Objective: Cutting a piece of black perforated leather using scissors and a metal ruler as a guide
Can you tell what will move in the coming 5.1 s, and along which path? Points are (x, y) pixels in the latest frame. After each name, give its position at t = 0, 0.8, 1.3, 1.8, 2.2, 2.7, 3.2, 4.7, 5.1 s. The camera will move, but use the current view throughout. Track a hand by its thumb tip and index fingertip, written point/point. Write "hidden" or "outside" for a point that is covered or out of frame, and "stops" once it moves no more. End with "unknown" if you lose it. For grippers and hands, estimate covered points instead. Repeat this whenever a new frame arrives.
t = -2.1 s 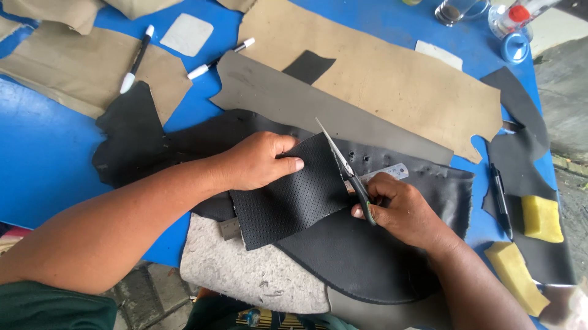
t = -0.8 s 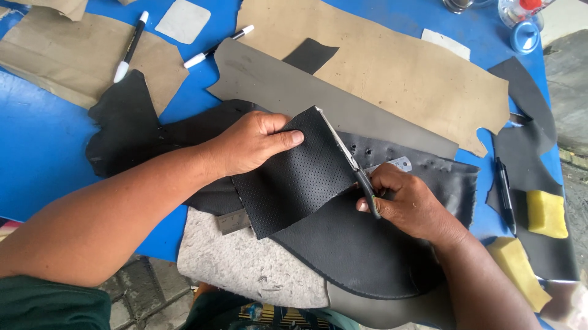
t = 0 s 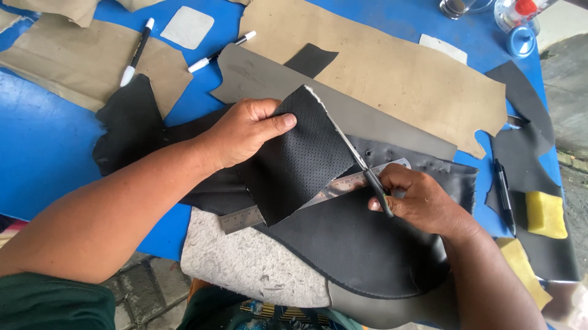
black perforated leather piece: (296, 158) (298, 169) (297, 182) (265, 198) (305, 226) (303, 177) (299, 184) (298, 191) (316, 155)
black-handled scissors: (365, 168) (367, 169) (357, 176) (367, 166) (349, 174) (367, 164) (351, 174) (342, 178) (366, 155)
left hand: (299, 111)/(294, 129) (305, 130)/(303, 141) (303, 145)/(297, 156) (285, 174)/(295, 172) (306, 204)/(316, 188) (303, 130)/(307, 130) (303, 137)/(310, 137) (310, 148)/(309, 158) (294, 113)/(311, 101)
right hand: (369, 205)/(382, 200) (366, 210)/(378, 198) (360, 214)/(371, 206) (370, 204)/(380, 199) (349, 208)/(360, 201) (363, 205)/(378, 196) (360, 215)/(372, 202) (350, 215)/(365, 205) (359, 187)/(377, 193)

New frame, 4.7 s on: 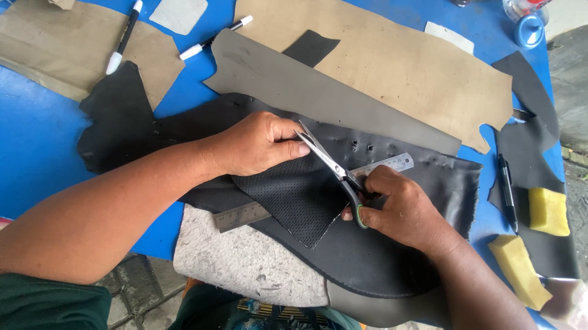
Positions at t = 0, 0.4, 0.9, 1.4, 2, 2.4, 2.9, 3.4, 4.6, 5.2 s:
black perforated leather piece: (296, 189) (315, 151) (310, 145) (298, 110) (296, 107) (298, 107) (304, 115) (307, 121) (317, 153) (276, 152)
black-handled scissors: (342, 174) (366, 150) (368, 154) (366, 165) (363, 165) (363, 164) (364, 163) (365, 163) (373, 159) (387, 171)
left hand: (309, 144)/(308, 154) (292, 106)/(311, 93) (307, 131)/(311, 118) (286, 97)/(292, 85) (285, 97)/(289, 86) (291, 102)/(294, 90) (294, 108)/(299, 95) (293, 111)/(304, 97) (306, 137)/(323, 125) (275, 131)/(290, 115)
right hand: (349, 213)/(365, 202) (359, 183)/(378, 189) (348, 192)/(363, 195) (362, 208)/(376, 202) (354, 203)/(364, 200) (351, 199)/(361, 200) (354, 204)/(360, 205) (353, 202)/(357, 203) (358, 198)/(362, 203) (390, 215)/(395, 208)

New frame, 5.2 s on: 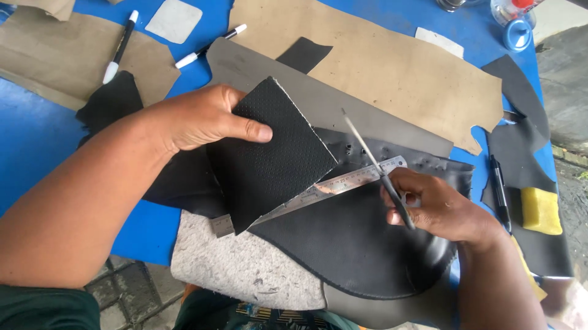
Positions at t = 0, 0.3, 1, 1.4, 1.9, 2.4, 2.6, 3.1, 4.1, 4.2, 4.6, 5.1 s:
black perforated leather piece: (270, 156) (264, 153) (268, 155) (267, 157) (269, 162) (270, 167) (271, 173) (274, 177) (279, 195) (282, 192) (293, 171) (282, 99)
black-handled scissors: (380, 172) (368, 178) (363, 180) (359, 181) (355, 180) (351, 179) (348, 181) (346, 182) (342, 184) (347, 180) (363, 163) (356, 168)
left hand: (269, 136)/(283, 119) (267, 132)/(280, 116) (271, 136)/(279, 120) (273, 133)/(280, 121) (276, 141)/(284, 127) (280, 147)/(287, 136) (284, 153)/(291, 141) (287, 156)/(294, 145) (297, 181)/(303, 167) (285, 193)/(293, 173) (299, 157)/(301, 154) (272, 103)/(279, 91)
right hand: (384, 216)/(389, 209) (374, 219)/(385, 208) (367, 225)/(382, 213) (364, 225)/(382, 215) (361, 221)/(382, 217) (357, 219)/(377, 217) (356, 219)/(375, 217) (351, 218)/(371, 218) (347, 219)/(362, 217) (348, 216)/(364, 215) (354, 202)/(363, 204) (346, 208)/(354, 201)

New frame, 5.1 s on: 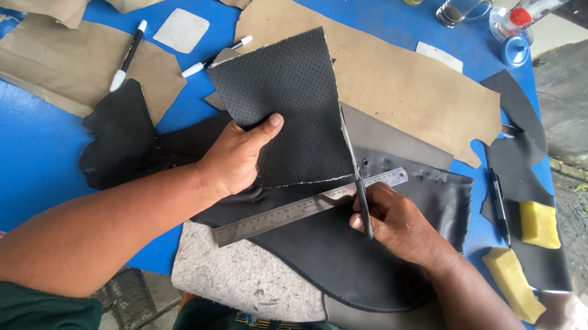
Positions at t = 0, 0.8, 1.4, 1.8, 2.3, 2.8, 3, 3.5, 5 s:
black perforated leather piece: (288, 110) (294, 121) (303, 131) (310, 143) (313, 147) (304, 157) (276, 166) (268, 177) (268, 187)
black-handled scissors: (358, 179) (357, 177) (364, 175) (367, 174) (369, 174) (373, 170) (368, 181) (370, 189) (357, 193)
left hand: (279, 114)/(286, 103) (288, 125)/(298, 112) (293, 138)/(303, 121) (300, 143)/(313, 125) (301, 146)/(315, 127) (293, 141)/(304, 151) (264, 150)/(288, 134) (286, 148)/(298, 134) (286, 160)/(295, 157)
right hand: (348, 218)/(356, 212) (344, 213)/(353, 213) (350, 217)/(353, 214) (352, 212)/(355, 209) (354, 214)/(359, 211) (354, 214)/(358, 208) (364, 225)/(376, 213) (381, 231)/(397, 221) (368, 232)/(397, 226)

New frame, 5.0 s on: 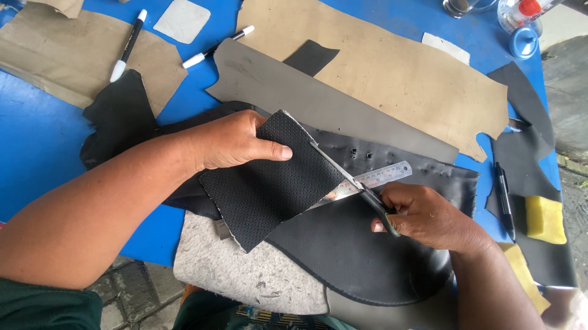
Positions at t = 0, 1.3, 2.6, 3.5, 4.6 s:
black perforated leather piece: (270, 180) (274, 201) (274, 194) stops
black-handled scissors: (360, 187) (345, 186) (373, 198) stops
left hand: (288, 152)/(297, 149) (311, 161)/(311, 167) (295, 166)/(306, 153) (296, 168)/(309, 154) (300, 166)/(310, 153)
right hand: (370, 226)/(400, 220) (351, 229)/(371, 223) (387, 245)/(401, 227) (393, 246)/(406, 229) (389, 243)/(405, 232)

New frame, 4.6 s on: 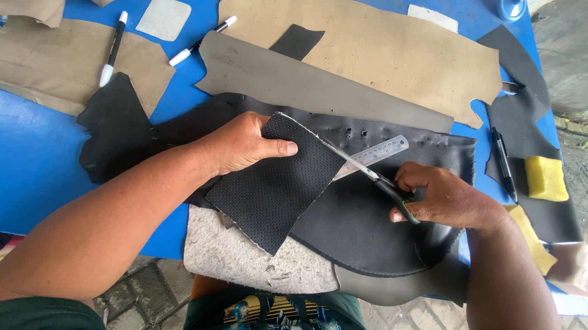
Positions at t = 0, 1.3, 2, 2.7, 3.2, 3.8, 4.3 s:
black perforated leather piece: (276, 182) (277, 193) (277, 204) (279, 211) (278, 211) (276, 198) (279, 202)
black-handled scissors: (373, 176) (357, 175) (346, 178) (344, 180) (339, 175) (364, 186) (354, 183)
left hand: (296, 149)/(304, 136) (305, 159)/(312, 144) (308, 174)/(315, 160) (310, 180)/(320, 166) (312, 182)/(320, 167) (302, 165)/(311, 154) (304, 169)/(309, 162)
right hand: (392, 217)/(407, 204) (373, 217)/(393, 205) (362, 216)/(384, 206) (358, 225)/(377, 205) (358, 213)/(370, 206) (382, 229)/(391, 208) (371, 226)/(390, 212)

